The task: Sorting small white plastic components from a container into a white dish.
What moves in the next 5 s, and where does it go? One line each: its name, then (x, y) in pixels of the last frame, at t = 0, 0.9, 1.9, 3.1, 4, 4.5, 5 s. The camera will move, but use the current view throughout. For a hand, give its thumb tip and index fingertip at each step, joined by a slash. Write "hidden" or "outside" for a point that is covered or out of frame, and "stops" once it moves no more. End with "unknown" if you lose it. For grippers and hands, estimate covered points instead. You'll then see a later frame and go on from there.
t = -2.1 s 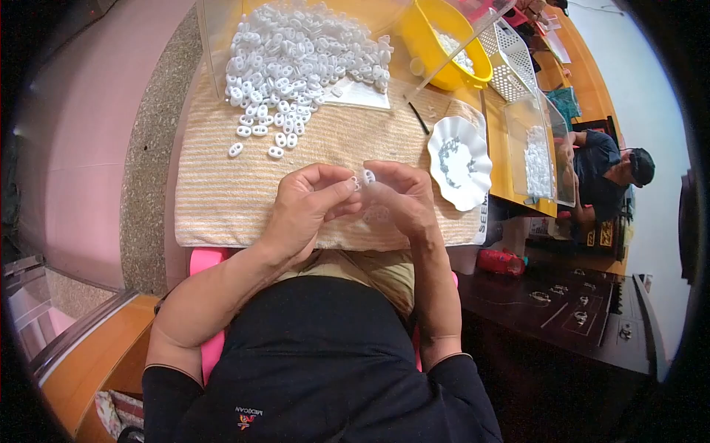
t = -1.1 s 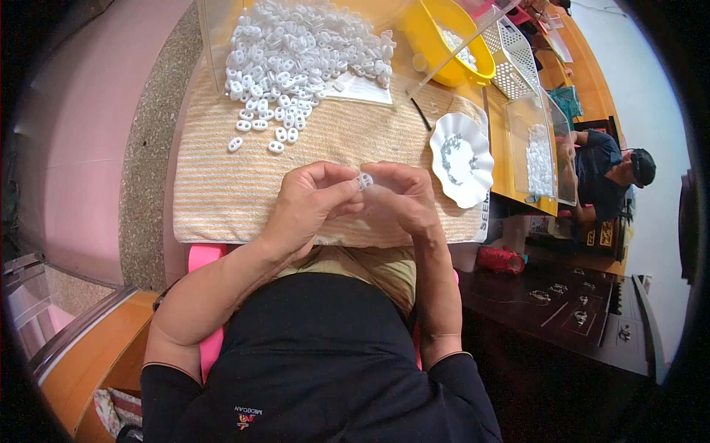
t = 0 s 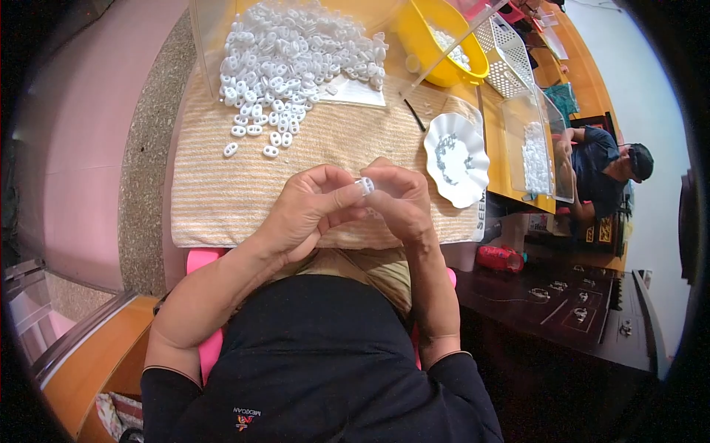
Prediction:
left hand: (356, 185)/(355, 182) (361, 193)/(356, 197) (353, 188)/(351, 188) (351, 184)/(349, 183) (354, 183)/(352, 187) (362, 199)/(361, 197) (363, 203)/(361, 197)
right hand: (365, 196)/(359, 174) (365, 205)/(360, 191) (474, 76)/(484, 62) (416, 161)/(417, 151) (388, 189)/(389, 180) (367, 207)/(368, 195) (360, 215)/(367, 203)

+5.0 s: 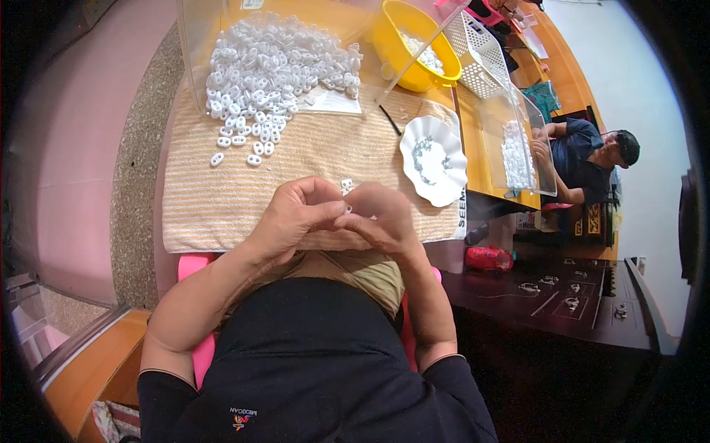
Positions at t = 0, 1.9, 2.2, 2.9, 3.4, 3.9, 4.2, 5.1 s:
small white plastic insert: (348, 209) (338, 193) stops
left hand: (342, 205)/(340, 200) (332, 189)/(336, 185) (334, 191)/(338, 186) (335, 194)/(339, 188) stops
right hand: (340, 217)/(347, 205) (351, 193)/(346, 191) (349, 191)/(345, 187) (349, 195)/(346, 192) (346, 196)/(343, 192) (344, 195)/(340, 197) (344, 196)/(340, 200) (353, 195)/(344, 193)

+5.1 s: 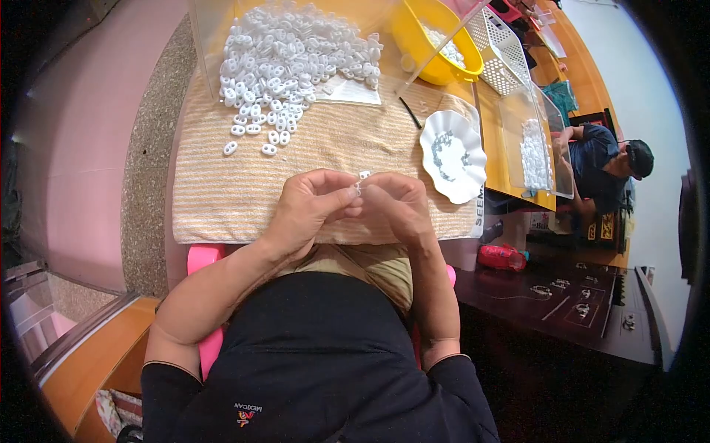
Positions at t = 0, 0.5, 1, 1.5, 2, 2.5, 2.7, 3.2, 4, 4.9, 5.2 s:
small white plastic insert: (357, 189) (357, 189) (356, 186) (352, 178) (348, 175) stops
white oval two-hole housing: hidden hidden hidden hidden hidden (345, 81) (356, 97) (370, 144) (372, 150) hidden hidden
left hand: (352, 190)/(355, 183) (352, 191)/(355, 183) (351, 190)/(353, 184) (344, 181)/(347, 174) (341, 176)/(343, 169) unknown
right hand: (370, 188)/(362, 186) (366, 189)/(362, 188) (364, 188)/(362, 187) (383, 147)/(382, 143) (344, 80)/(340, 69) (348, 85)/(348, 78) (359, 103)/(361, 99) (387, 148)/(379, 131) (376, 153)/(378, 148) (378, 157)/(373, 144) (377, 157)/(372, 146)

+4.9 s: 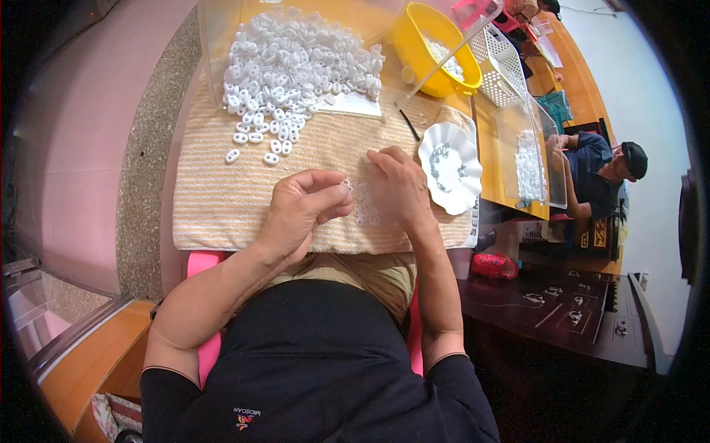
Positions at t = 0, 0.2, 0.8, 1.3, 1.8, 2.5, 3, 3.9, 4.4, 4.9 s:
small white plastic insert: (347, 184) (347, 184) (345, 185) (347, 188) (346, 187) (347, 189) (348, 191) (352, 194) (353, 198) hidden
white oval two-hole housing: hidden hidden hidden (365, 182) (362, 183) (363, 186) (358, 189) (359, 194) (359, 198) (364, 200)
right hand: (377, 168)/(372, 155) (376, 168)/(371, 157) (382, 179)/(375, 159) (366, 190)/(361, 172) (364, 192)/(358, 174) (365, 194)/(359, 174) (361, 197)/(354, 178) (360, 203)/(354, 186) (361, 206)/(355, 189) (364, 208)/(357, 187)

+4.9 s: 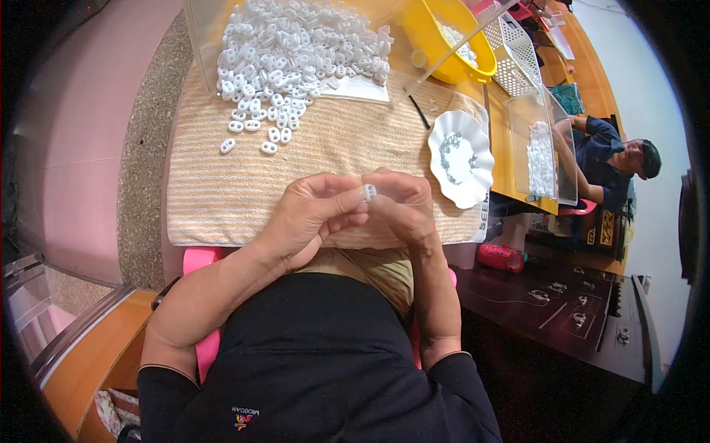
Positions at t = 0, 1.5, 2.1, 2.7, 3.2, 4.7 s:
white oval two-hole housing: (369, 193) (404, 168) hidden hidden hidden hidden
left hand: (355, 191)/(358, 187) (361, 194)/(359, 196) (356, 187)/(356, 188) (379, 403)/(387, 386) (376, 413)/(372, 383) (384, 298)/(380, 274)
right hand: (369, 201)/(362, 178) (405, 172)/(406, 163) (540, 110)/(545, 100) (484, 103)/(487, 94) (409, 202)/(408, 187) (381, 212)/(380, 201)

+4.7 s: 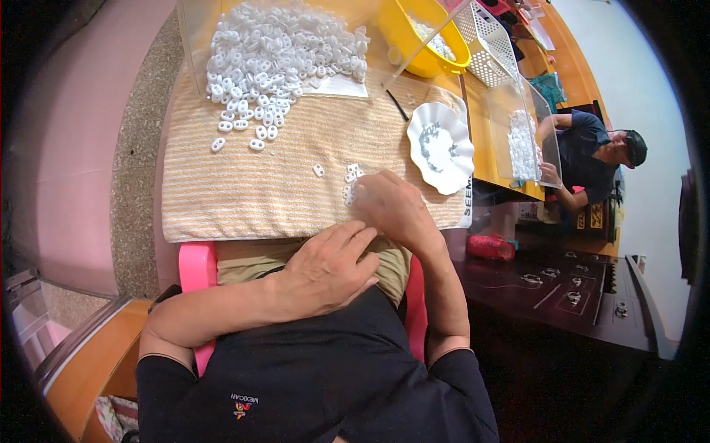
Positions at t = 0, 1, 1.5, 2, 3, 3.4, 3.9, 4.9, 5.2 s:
bunch of small white plastic inserts: (354, 184) (352, 155) stops
left hand: (374, 282)/(369, 259) (364, 269)/(356, 252) (361, 267)/(354, 249) (363, 264)/(352, 250) (362, 261)/(357, 244) (363, 259)/(358, 243) (362, 254)/(355, 239) (366, 254)/(359, 242) (364, 225)/(359, 214)
right hand: (367, 202)/(365, 192) (359, 160)/(361, 144) (371, 172)/(367, 161) (334, 178)/(328, 166) (337, 84)/(333, 70) (331, 82)/(333, 77) (357, 137)/(356, 124) (334, 95)/(335, 89) (340, 99)/(343, 95)

